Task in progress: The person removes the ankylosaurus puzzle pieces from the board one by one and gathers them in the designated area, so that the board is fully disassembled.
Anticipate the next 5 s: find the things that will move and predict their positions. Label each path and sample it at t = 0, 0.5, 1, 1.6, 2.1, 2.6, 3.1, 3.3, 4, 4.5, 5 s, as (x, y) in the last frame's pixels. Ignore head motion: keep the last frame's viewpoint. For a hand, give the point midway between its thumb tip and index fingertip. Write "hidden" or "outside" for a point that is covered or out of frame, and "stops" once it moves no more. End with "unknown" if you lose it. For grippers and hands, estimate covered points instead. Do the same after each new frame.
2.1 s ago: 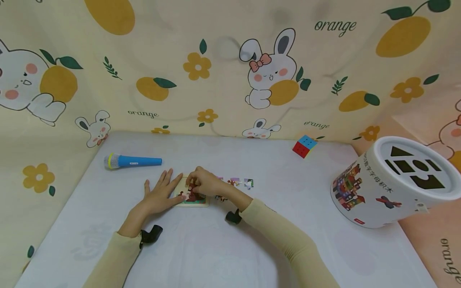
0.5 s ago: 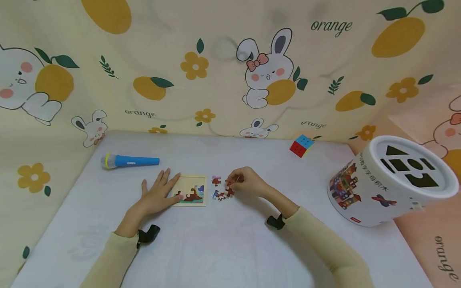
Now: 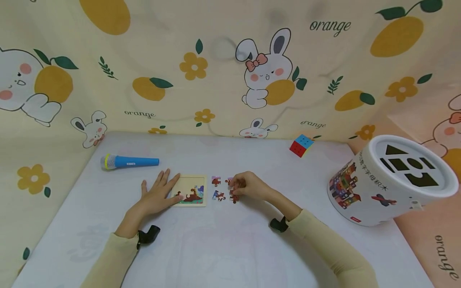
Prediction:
right hand: (235, 191) (236, 193) (236, 193) (214, 186) (198, 188) (196, 191) (196, 193) (196, 193) (196, 191) stops

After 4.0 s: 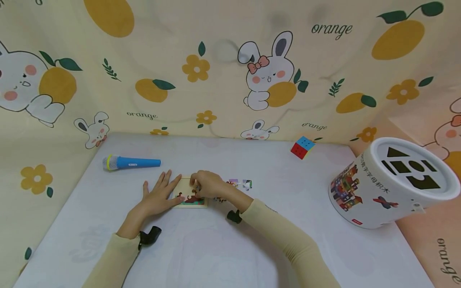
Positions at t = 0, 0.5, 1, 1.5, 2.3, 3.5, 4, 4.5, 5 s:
blue and purple edge puzzle piece: hidden (199, 191) (199, 190) (203, 186) (238, 189) (248, 198) stops
right hand: (198, 192) (199, 193) (201, 193) (206, 187) (245, 188) (253, 196) (252, 197) (251, 195) (213, 189)

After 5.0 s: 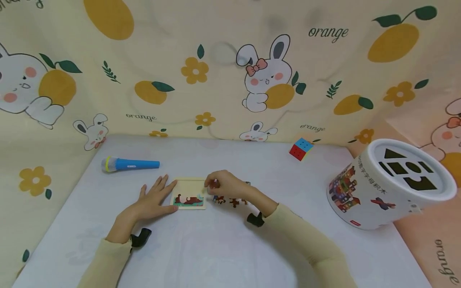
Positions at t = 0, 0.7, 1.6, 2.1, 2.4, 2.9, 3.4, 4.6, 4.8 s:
green corner puzzle piece with dark red tip: (178, 201) (178, 201) (178, 201) (178, 201) (177, 201) (177, 200) (178, 200) (216, 211) (218, 214)
right hand: (212, 190) (184, 196) (182, 199) (181, 198) (181, 198) (182, 197) (183, 197) (220, 207) (222, 210)

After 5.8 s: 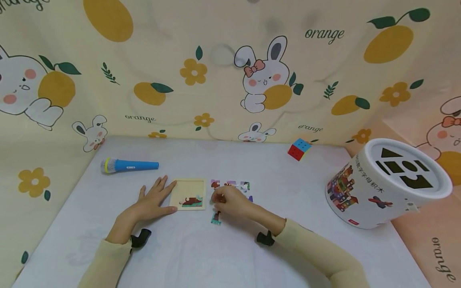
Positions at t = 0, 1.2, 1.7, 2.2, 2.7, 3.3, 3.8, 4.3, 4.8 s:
red and green edge puzzle piece: (188, 202) (188, 202) (188, 202) (186, 201) (188, 202) (199, 202) (228, 210) (234, 217) (236, 218)
right hand: (218, 204) (192, 201) (193, 202) (193, 201) (190, 198) (201, 197) (231, 208) (237, 215) (239, 214)

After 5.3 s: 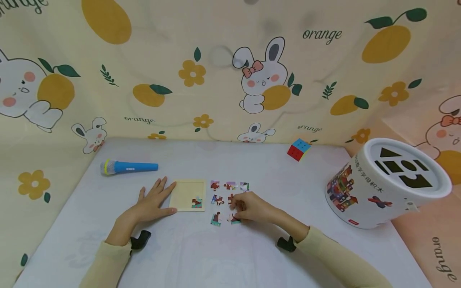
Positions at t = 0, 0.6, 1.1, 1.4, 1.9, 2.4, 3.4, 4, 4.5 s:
teal and red corner puzzle piece: (197, 203) (197, 203) (197, 203) (196, 203) (196, 204) (195, 203) (225, 204) (250, 214) (250, 217)
right hand: (237, 213) (202, 199) (198, 199) (198, 198) (197, 201) (199, 202) (230, 201) (252, 210) (252, 211)

